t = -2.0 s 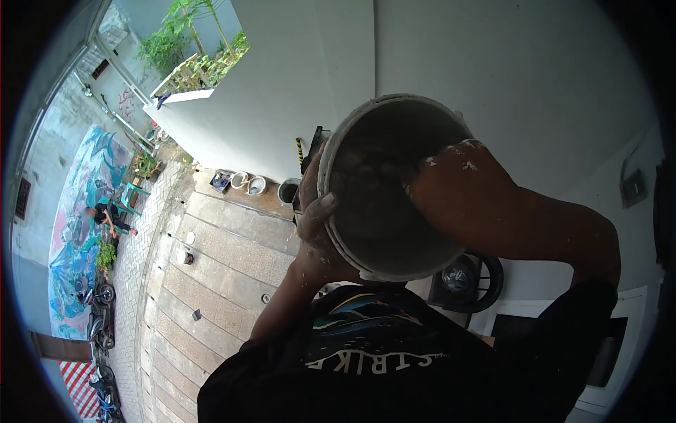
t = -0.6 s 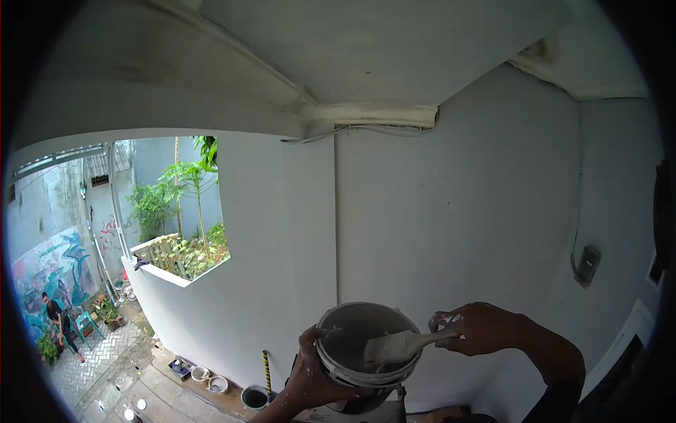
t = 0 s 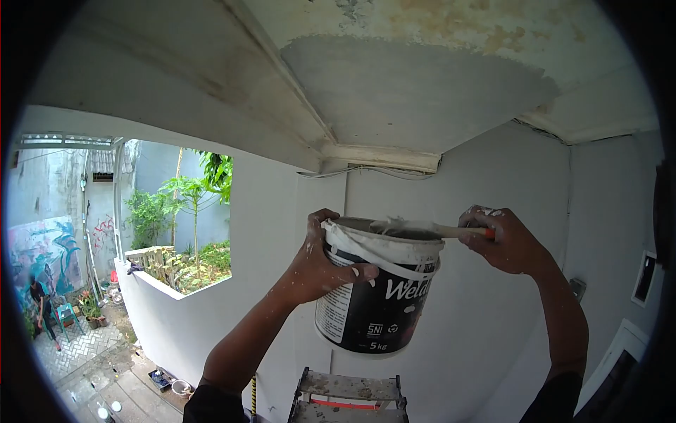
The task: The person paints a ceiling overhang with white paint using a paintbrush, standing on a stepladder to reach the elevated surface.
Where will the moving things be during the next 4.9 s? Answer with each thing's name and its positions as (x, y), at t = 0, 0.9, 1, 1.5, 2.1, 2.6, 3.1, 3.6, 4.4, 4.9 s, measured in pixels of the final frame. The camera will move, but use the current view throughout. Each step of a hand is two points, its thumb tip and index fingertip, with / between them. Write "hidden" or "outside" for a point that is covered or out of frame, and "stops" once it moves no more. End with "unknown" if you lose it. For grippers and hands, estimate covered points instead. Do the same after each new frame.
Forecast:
black and white paint bucket: (378, 288) (324, 203) (322, 199) (307, 216) (298, 286) (305, 298) (308, 312) (314, 320) (307, 327) (307, 333)
paintbrush with orange-tipped handle: (431, 229) (376, 84) (355, 60) (380, 50) (333, 48) (321, 48) (316, 46) (315, 57) (403, 43) (382, 16)
left hand: (378, 271)/(334, 215) (306, 146)/(273, 136) (297, 138)/(267, 137) (285, 159)/(262, 146) (276, 249)/(261, 202) (283, 263)/(269, 213) (284, 282)/(275, 226) (294, 294)/(281, 234) (288, 307)/(271, 249) (286, 318)/(278, 258)
right hand: (463, 237)/(465, 231) (421, 101)/(425, 98) (398, 77)/(405, 75) (418, 84)/(425, 86) (367, 75)/(377, 75) (353, 76)/(365, 73) (340, 73)/(351, 73) (338, 88)/(350, 81) (427, 72)/(439, 71) (413, 41)/(424, 41)

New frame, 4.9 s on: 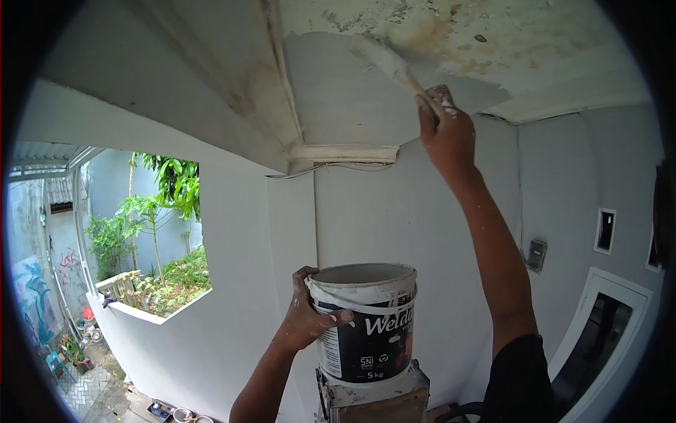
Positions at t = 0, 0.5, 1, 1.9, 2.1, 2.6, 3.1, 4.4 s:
black and white paint bucket: (364, 324) (360, 320) (359, 315) (365, 309) (370, 314) (375, 317) (373, 320) (372, 327)
paintbrush with orange-tipped handle: (401, 74) (412, 75) (491, 75) (443, 54) (451, 35) (472, 71) (495, 69) (458, 72)
left hand: (356, 316)/(315, 273) (355, 321)/(315, 273) (353, 320)/(317, 273) (364, 325)/(330, 279) (363, 333)/(335, 285) (369, 334)/(350, 290) (370, 341)/(348, 291) (370, 348)/(345, 299)
right hand: (426, 102)/(431, 99) (430, 101)/(438, 97) (499, 103)/(503, 108) (463, 76)/(470, 77) (465, 56)/(474, 61) (488, 95)/(495, 95) (505, 93)/(510, 101) (451, 91)/(452, 94)

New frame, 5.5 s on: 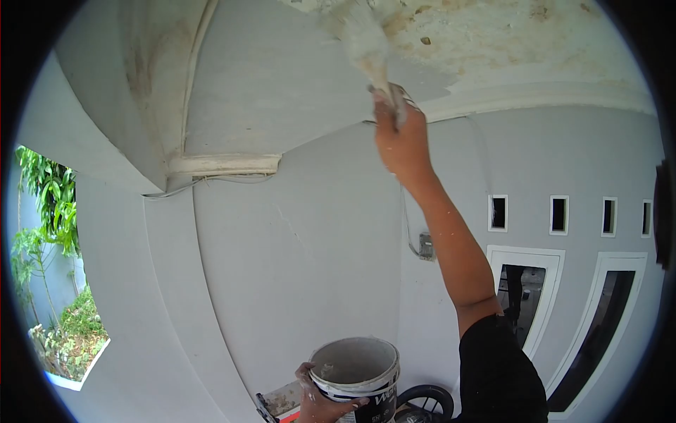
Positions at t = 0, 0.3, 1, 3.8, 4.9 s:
black and white paint bucket: (356, 379) (355, 379) (370, 372) (407, 413) outside
paintbrush with orange-tipped handle: (371, 58) (443, 142) (409, 345) (433, 400) hidden
left hand: (367, 399)/(318, 367) (366, 400)/(318, 366) (380, 390)/(321, 359) (332, 400)/(320, 408) (322, 421)/(308, 416)
right hand: (378, 100)/(374, 96) (440, 162)/(434, 165) (407, 363)/(399, 368) (426, 419)/(428, 409) outside

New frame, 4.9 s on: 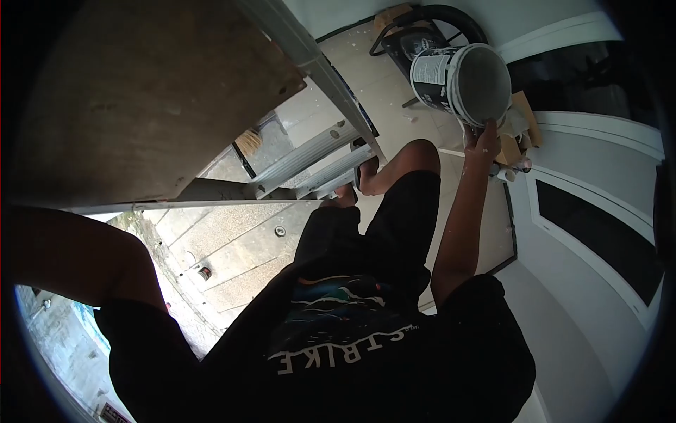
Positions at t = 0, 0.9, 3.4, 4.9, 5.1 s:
black and white paint bucket: (462, 82) (450, 135) (455, 257) (491, 243) (492, 232)
aluminium stepladder: (254, 132) (254, 132) (358, 226) hidden hidden
right hand: (487, 118)/(488, 119) (470, 161)/(471, 159) (468, 267)/(470, 261) (509, 262)/(506, 254) (511, 251)/(507, 244)

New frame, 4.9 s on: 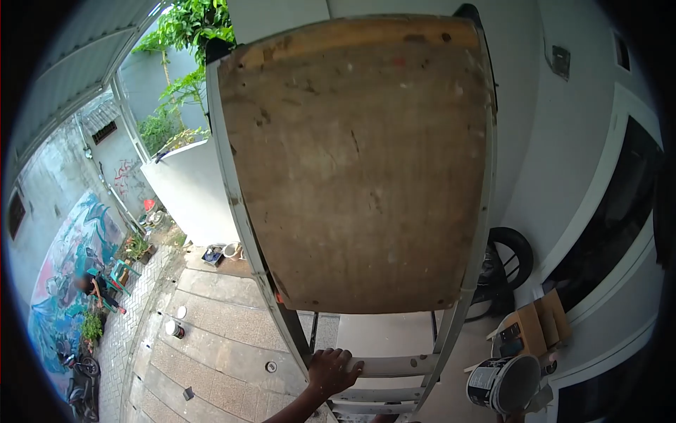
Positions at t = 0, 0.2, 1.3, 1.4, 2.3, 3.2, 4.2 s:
black and white paint bucket: (504, 385) (506, 362) hidden hidden outside outside outside
paintbrush with orange-tipped handle: (539, 400) (546, 377) hidden hidden hidden outside outside
right hand: (525, 402)/(520, 402) (528, 381)/(523, 381) unknown

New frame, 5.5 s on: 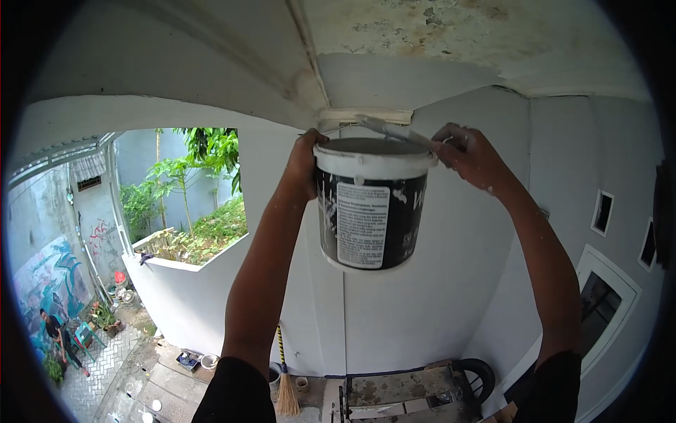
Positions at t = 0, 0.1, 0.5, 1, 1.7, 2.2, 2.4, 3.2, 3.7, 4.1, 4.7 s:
black and white paint bucket: (372, 203) (364, 184) (350, 161) (330, 243) (376, 326) (396, 354) (403, 360) (421, 371) stops
paintbrush with orange-tipped handle: (401, 132) (393, 107) (367, 69) (373, 88) (364, 71) (345, 83) (363, 70) (420, 102) (513, 115) (352, 82) (509, 101)
left hand: (325, 136)/(339, 146) (316, 115)/(327, 125) (299, 103)/(315, 111) (278, 185)/(297, 190) (323, 297)/(335, 294) (351, 332)/(364, 324) (356, 341)/(368, 330) (380, 345)/(393, 338) stops
right hand: (435, 147)/(436, 152) (426, 122)/(427, 128) (391, 74)/(395, 79) (386, 101)/(388, 106) (368, 91)/(371, 96) (359, 95)/(362, 99) (373, 87)/(377, 92) (427, 119)/(429, 125) (501, 117)/(502, 123) (368, 94)/(377, 98) (506, 113)/(506, 120)

